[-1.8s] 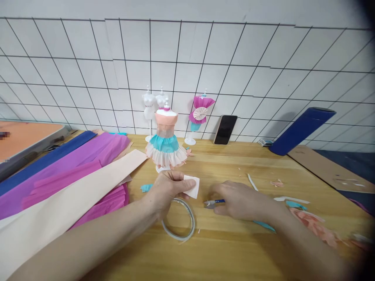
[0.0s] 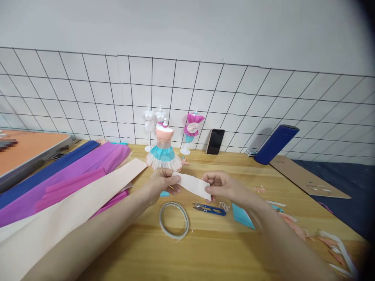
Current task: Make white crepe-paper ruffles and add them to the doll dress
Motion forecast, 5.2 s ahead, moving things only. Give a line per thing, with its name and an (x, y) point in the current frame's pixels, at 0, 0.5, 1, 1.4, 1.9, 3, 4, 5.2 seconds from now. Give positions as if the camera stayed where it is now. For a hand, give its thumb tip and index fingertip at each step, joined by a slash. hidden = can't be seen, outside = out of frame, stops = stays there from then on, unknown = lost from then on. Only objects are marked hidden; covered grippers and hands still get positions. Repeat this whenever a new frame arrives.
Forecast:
white crepe-paper strip: (193, 185) (192, 193) (229, 203) (228, 241) (281, 242) (203, 212) (200, 210) (191, 206)
thin roll of white tape: (174, 220) (174, 220) (174, 221) (183, 213) (202, 206) (187, 194) (185, 194) (185, 191)
left hand: (187, 178)/(185, 185) (190, 194)/(189, 204) (170, 245)/(171, 242) (175, 226)/(172, 228) (198, 224)/(189, 222) (185, 199)/(181, 200) (185, 209)/(183, 207) (183, 199)/(182, 203)
right hand: (202, 190)/(204, 191) (184, 199)/(178, 189) (212, 201)/(211, 203) (231, 236)/(228, 246) (294, 237)/(280, 246) (200, 202)/(194, 209) (195, 201)/(183, 199) (193, 202)/(180, 197)

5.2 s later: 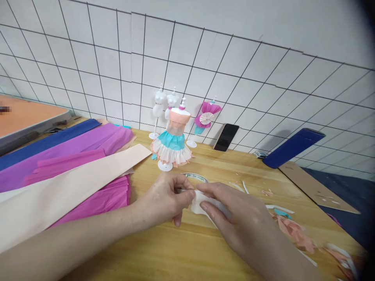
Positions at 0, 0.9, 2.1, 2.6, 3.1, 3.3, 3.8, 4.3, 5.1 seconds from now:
white crepe-paper strip: (206, 203) hidden (204, 207) (221, 211) (229, 214) (230, 215) (226, 215) (228, 217) (214, 210)
thin roll of white tape: (193, 184) (190, 177) (190, 174) (191, 179) (194, 182) (196, 184) (196, 183) (197, 188) (193, 187)
left hand: (194, 194)/(193, 198) (188, 180)/(187, 194) (204, 196)/(199, 185) (205, 194)/(196, 189) (207, 197)/(197, 197) (207, 200)/(200, 199) (201, 194)/(193, 206) (201, 196)/(189, 211) (193, 200)/(189, 213)
right hand: (208, 199)/(194, 192) (205, 222)/(185, 205) (204, 199)/(200, 195) (219, 199)/(215, 212) (225, 198)/(225, 214) (228, 199)/(227, 215) (222, 201)/(222, 216) (221, 199)/(222, 214) (211, 199)/(214, 210)

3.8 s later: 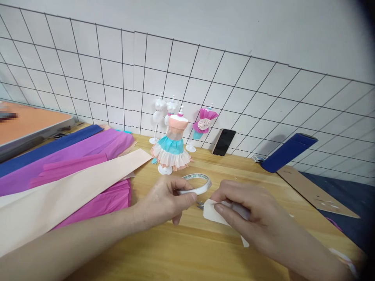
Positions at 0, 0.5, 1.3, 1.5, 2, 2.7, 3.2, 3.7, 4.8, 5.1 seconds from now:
white crepe-paper strip: (223, 214) (224, 215) (212, 210) (210, 210) (210, 214) (209, 215) (206, 209) (205, 202) (210, 209) (211, 204)
thin roll of white tape: (195, 184) (196, 189) (192, 189) (191, 189) (192, 192) (194, 193) (188, 186) (181, 178) (184, 180) (185, 181)
left hand: (199, 194)/(192, 206) (199, 197)/(188, 210) (192, 201)/(188, 213) (193, 202)/(188, 215) (195, 207)/(189, 219) (198, 208)/(186, 219) (190, 200)/(177, 207) (182, 192)/(173, 200) (185, 194)/(177, 204) (188, 194)/(179, 206)
right hand: (218, 200)/(219, 215) (217, 199)/(219, 213) (208, 199)/(211, 210) (207, 200)/(210, 209) (207, 203)/(210, 214) (207, 204)/(212, 217) (202, 201)/(202, 209) (199, 195)/(200, 194) (201, 199)/(196, 207) (201, 195)/(200, 201)

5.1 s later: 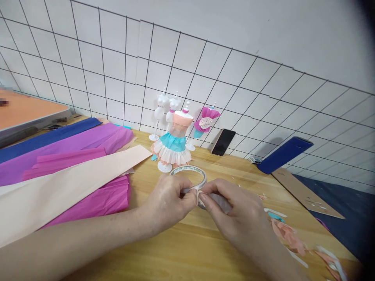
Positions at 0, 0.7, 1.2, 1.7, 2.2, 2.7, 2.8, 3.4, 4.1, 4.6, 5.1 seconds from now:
white crepe-paper strip: (216, 202) (220, 204) (219, 204) (219, 203) (221, 205) (221, 202) (220, 206) (219, 204) (209, 205) stops
thin roll of white tape: (189, 179) (192, 181) (190, 180) (192, 181) (192, 182) (192, 180) (192, 180) (193, 182) (196, 187) stops
left hand: (191, 192)/(182, 203) (196, 199)/(184, 209) (193, 194)/(182, 204) (195, 195)/(184, 206) (199, 199)/(188, 209) (196, 192)/(187, 204) (197, 192)/(187, 204) (198, 195)/(189, 207) (201, 193)/(187, 203) (201, 196)/(187, 205) (199, 195)/(184, 202)
right hand: (205, 193)/(204, 200) (207, 194)/(217, 206) (209, 196)/(211, 206) (208, 193)/(211, 202) (208, 194)/(214, 204) (209, 194)/(212, 203) (208, 196)/(211, 207) (207, 194)/(213, 203) (209, 195)/(212, 202) (207, 196)/(210, 205) (209, 198)/(212, 207)

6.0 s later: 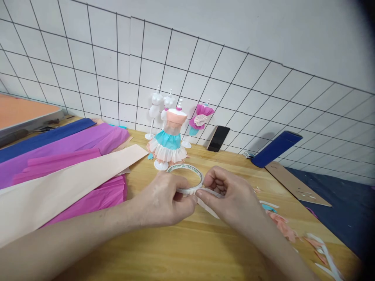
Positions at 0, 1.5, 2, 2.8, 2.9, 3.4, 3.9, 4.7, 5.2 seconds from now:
white crepe-paper strip: (206, 203) (205, 198) (205, 202) (207, 205) (207, 205) (201, 203) (206, 211) (196, 206) (199, 199)
thin roll of white tape: (185, 178) (187, 178) (186, 177) (185, 177) (184, 176) (184, 184) (187, 189) (184, 191) (176, 174)
left hand: (191, 196)/(177, 203) (195, 186)/(179, 199) (194, 188)/(178, 199) (192, 192)/(175, 201) (191, 193)/(174, 200) (187, 168)/(185, 188) unknown
right hand: (200, 189)/(209, 193) (198, 188)/(204, 198) (198, 190)/(201, 200) (197, 190)/(204, 185) (195, 191)/(197, 182) (192, 195)/(197, 194) (191, 201)/(196, 198) (190, 198)/(180, 173) (199, 200)/(188, 165)

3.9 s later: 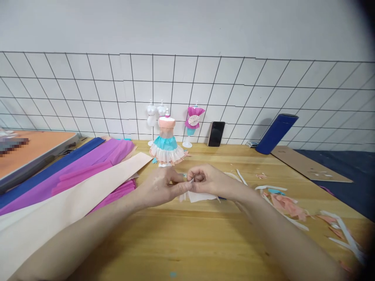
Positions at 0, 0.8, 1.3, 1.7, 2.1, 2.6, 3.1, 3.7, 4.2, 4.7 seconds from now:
white crepe-paper strip: (199, 195) (190, 192) (193, 187) (192, 181) (191, 185) (193, 183) (191, 185) (190, 186) (190, 186) (193, 184)
thin roll of white tape: (182, 180) (179, 181) (172, 170) (182, 173) (183, 177) (182, 173) (184, 174) (182, 178) (183, 179) (182, 173)
right hand: (186, 189)/(191, 187) (184, 186)/(177, 169) (193, 187)/(182, 161) (193, 179)/(195, 176) (195, 180)/(195, 180) (195, 178)/(197, 181) (192, 181)/(198, 188) stops

